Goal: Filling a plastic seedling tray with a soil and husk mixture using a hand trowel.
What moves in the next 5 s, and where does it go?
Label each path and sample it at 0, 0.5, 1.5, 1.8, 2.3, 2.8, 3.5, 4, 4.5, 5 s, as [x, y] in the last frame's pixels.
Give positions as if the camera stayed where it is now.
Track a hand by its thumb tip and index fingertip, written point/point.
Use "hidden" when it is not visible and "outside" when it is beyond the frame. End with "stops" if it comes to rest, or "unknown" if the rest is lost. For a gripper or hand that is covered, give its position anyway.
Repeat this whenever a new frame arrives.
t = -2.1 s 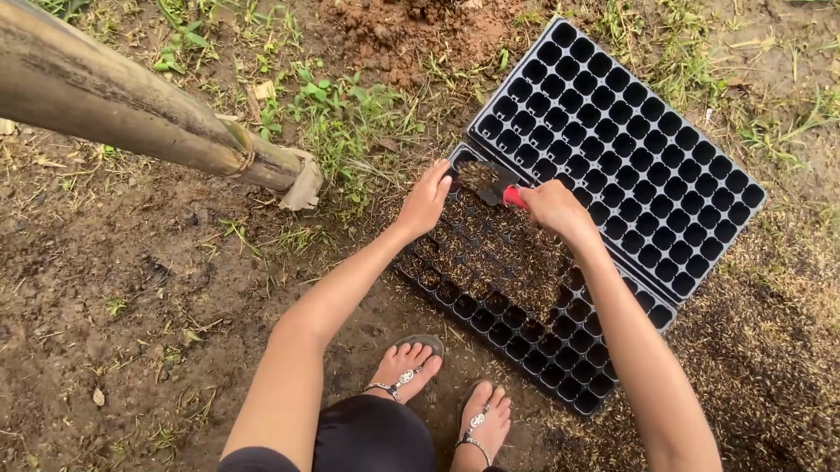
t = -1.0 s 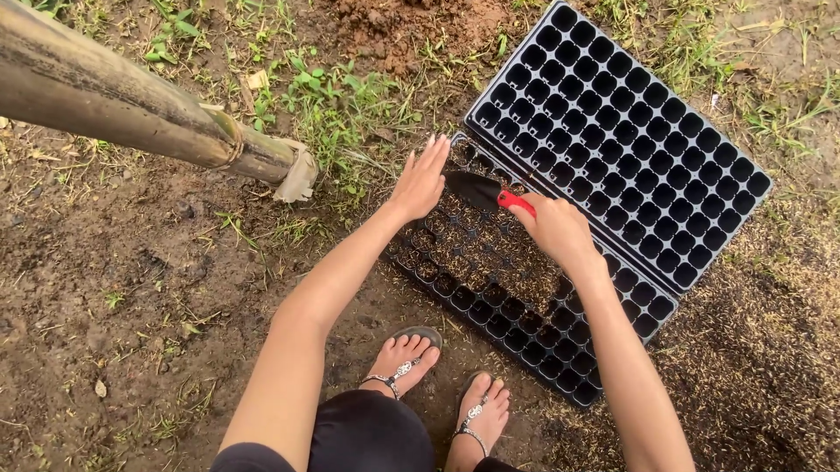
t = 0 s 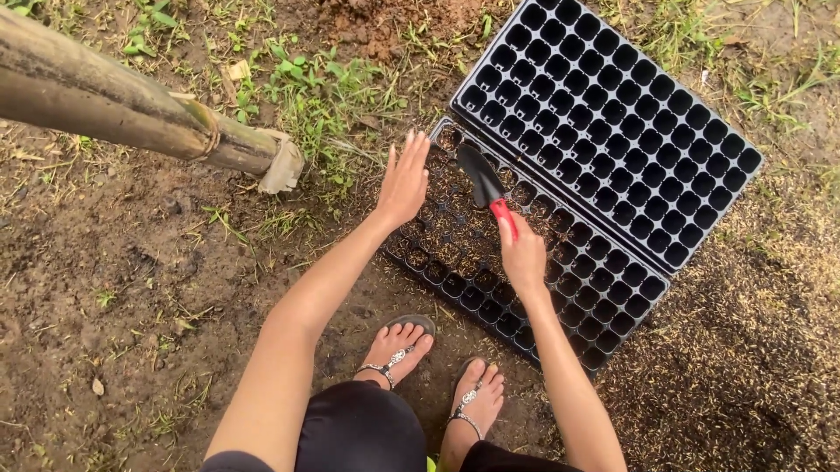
hand trowel with black blade and red handle: [493, 197] [502, 211] [486, 204] [474, 190] [505, 219] [568, 267] [597, 293] [594, 290] [538, 294] [502, 291]
left hand: [424, 171]/[429, 140] [433, 163]/[434, 135] [418, 150]/[419, 126] [406, 141]/[405, 122] [424, 148]/[422, 122] [472, 179]/[473, 152] [486, 208]/[487, 176] [500, 218]/[504, 188] [453, 193]/[461, 175] [485, 130]/[500, 111]
right hand: [497, 222]/[503, 216] [496, 239]/[499, 246] [491, 236]/[503, 240] [485, 216]/[503, 214] [504, 251]/[516, 252] [557, 295]/[566, 298] [585, 319]/[589, 320] [585, 317]/[586, 318] [555, 318]/[549, 324] [520, 310]/[522, 328]

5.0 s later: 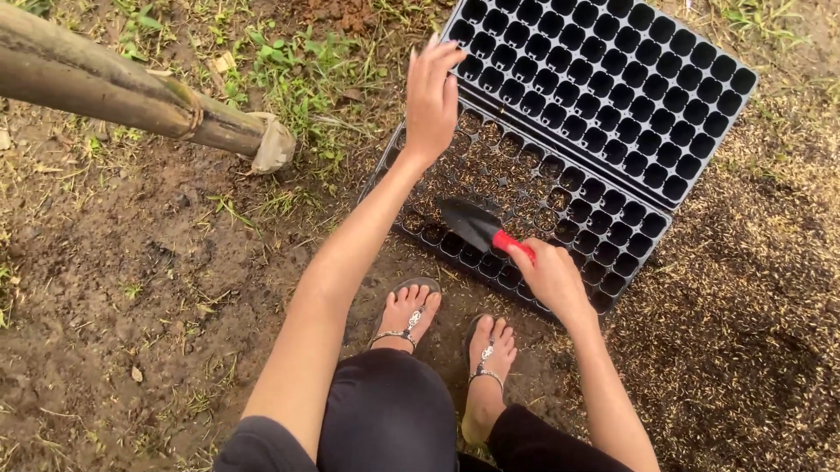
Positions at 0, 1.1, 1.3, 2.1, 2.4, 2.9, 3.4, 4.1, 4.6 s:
hand trowel with black blade and red handle: [491, 235] [542, 182] [568, 192] [672, 268] [741, 419] outside outside [748, 455] outside
left hand: [453, 74]/[465, 53] [455, 138]/[463, 114] [456, 143]/[462, 118] [655, 162]/[664, 142] [828, 276]/[814, 239] outside [777, 403]/[788, 380] [753, 389]/[762, 365] outside
right hand: [509, 251]/[515, 269] [546, 208]/[552, 210] [569, 217]/[572, 222] [661, 300]/[639, 304] [722, 440]/[701, 437] outside outside [735, 463]/[708, 454] outside

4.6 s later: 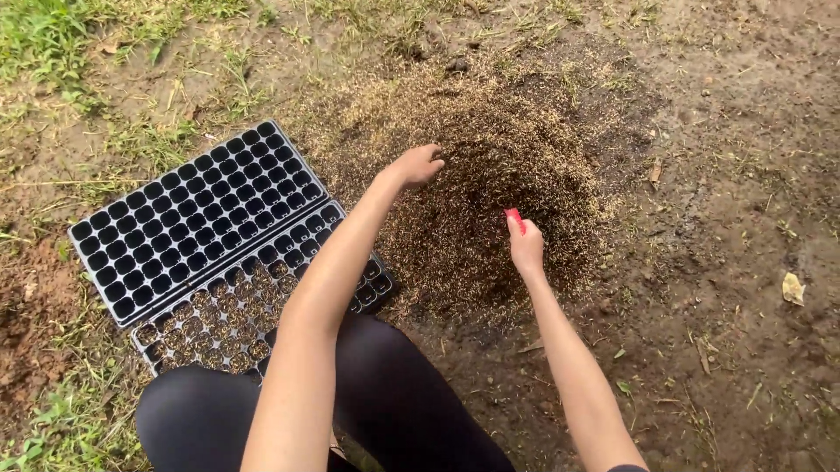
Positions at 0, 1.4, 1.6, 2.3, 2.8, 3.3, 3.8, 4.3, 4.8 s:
hand trowel with black blade and red handle: [509, 208] [403, 229] [377, 246] [321, 273] [319, 278] [316, 277] [302, 282] stops
left hand: [445, 162]/[440, 151] [326, 214]/[328, 213] [289, 256]/[290, 249] [252, 327]/[230, 317] [258, 327]/[235, 317] [259, 319]/[239, 311] stops
right hand: [509, 220]/[509, 232] [409, 245]/[412, 253] [382, 259]/[389, 265] [334, 283]/[345, 284] [332, 290]/[343, 290] [331, 290]/[341, 288] [316, 293]/[328, 286] stops

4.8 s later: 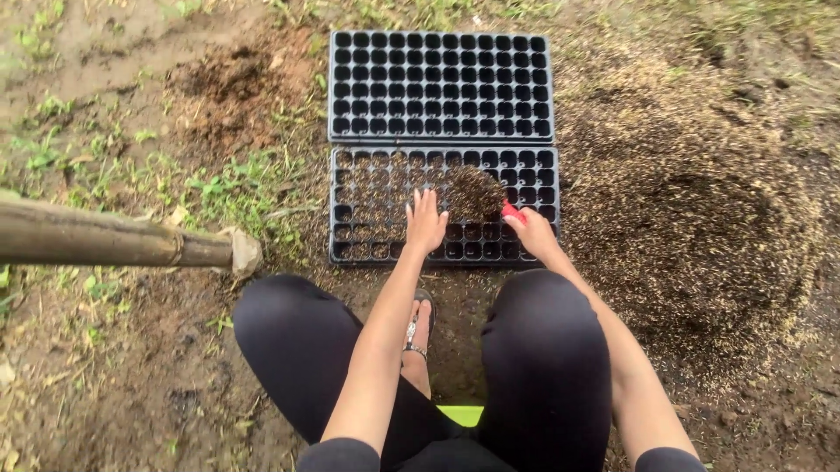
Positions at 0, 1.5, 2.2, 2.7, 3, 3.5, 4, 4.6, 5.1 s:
hand trowel with black blade and red handle: [496, 205] [511, 191] [504, 184] [490, 192] [498, 185] [504, 200] [490, 203] [511, 191] [441, 173]
left hand: [446, 211]/[434, 191] [454, 211]/[445, 183] [448, 202]/[439, 177] [429, 203]/[423, 182] [416, 203]/[412, 183] [411, 205]/[408, 187] [423, 194]/[422, 172] [495, 149]/[496, 132] [493, 151]/[484, 125]
right hand: [504, 218]/[512, 220] [517, 213]/[528, 212] [508, 205]/[518, 208] [499, 212]/[508, 210] [501, 204]/[512, 207] [517, 217]/[526, 223] [508, 212]/[520, 217] [525, 201]/[539, 211] [443, 196]/[454, 196]

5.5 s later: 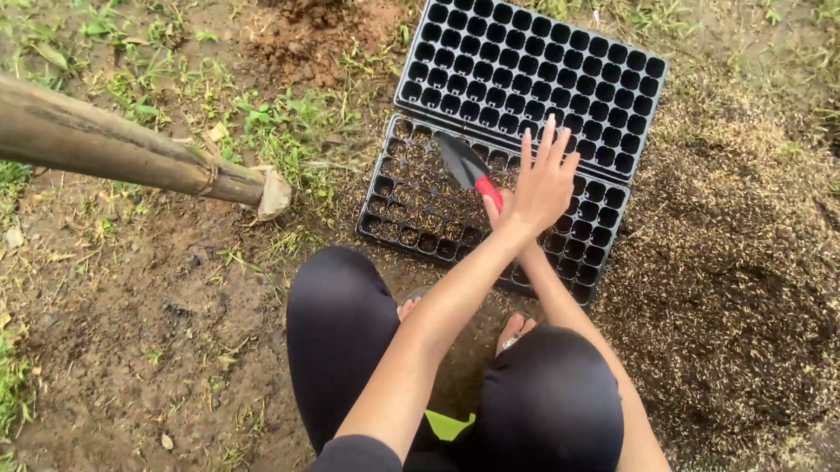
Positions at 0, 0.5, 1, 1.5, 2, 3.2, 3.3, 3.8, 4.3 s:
hand trowel with black blade and red handle: [475, 176] [573, 235] [568, 229] [541, 216] [513, 235] [477, 229] [470, 238] [474, 230] [472, 226]
left hand: [564, 177]/[573, 160] [480, 195]/[490, 173] [472, 200]/[485, 177] [465, 199]/[481, 178] [438, 201]/[454, 180] [421, 204]/[419, 187] [416, 205]/[418, 191] [404, 208]/[412, 189] [395, 214]/[401, 190]
right hand: [479, 202]/[493, 204] [573, 258]/[580, 259] [569, 253]/[577, 253] [543, 238]/[551, 239] [522, 258]/[532, 252] [492, 251]/[500, 243] [490, 257]/[496, 248] [485, 253]/[492, 247] [480, 248]/[489, 244]

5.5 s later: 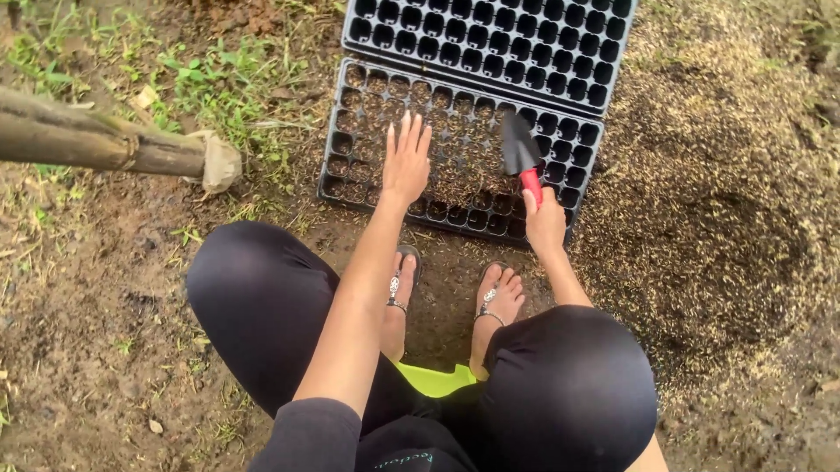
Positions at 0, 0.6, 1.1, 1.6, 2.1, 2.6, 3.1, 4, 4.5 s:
hand trowel with black blade and red handle: [525, 165] [516, 190] [518, 187] [479, 163] [459, 167] [511, 195] [510, 193] [496, 183] [468, 173]
left hand: [426, 158]/[429, 127] [457, 170]/[467, 163] [467, 191]/[477, 191] [428, 146]/[421, 146] [337, 150]/[313, 127] [459, 208]/[454, 193] [461, 217]/[466, 199] [459, 179]/[454, 175] [301, 133]/[271, 137]
right hand: [524, 192]/[534, 198] [520, 215]/[531, 219] [520, 212]/[529, 215] [489, 191]/[500, 188] [469, 192]/[477, 188] [515, 220]/[522, 221] [515, 218]/[521, 219] [502, 209]/[511, 210] [476, 201]/[484, 200]

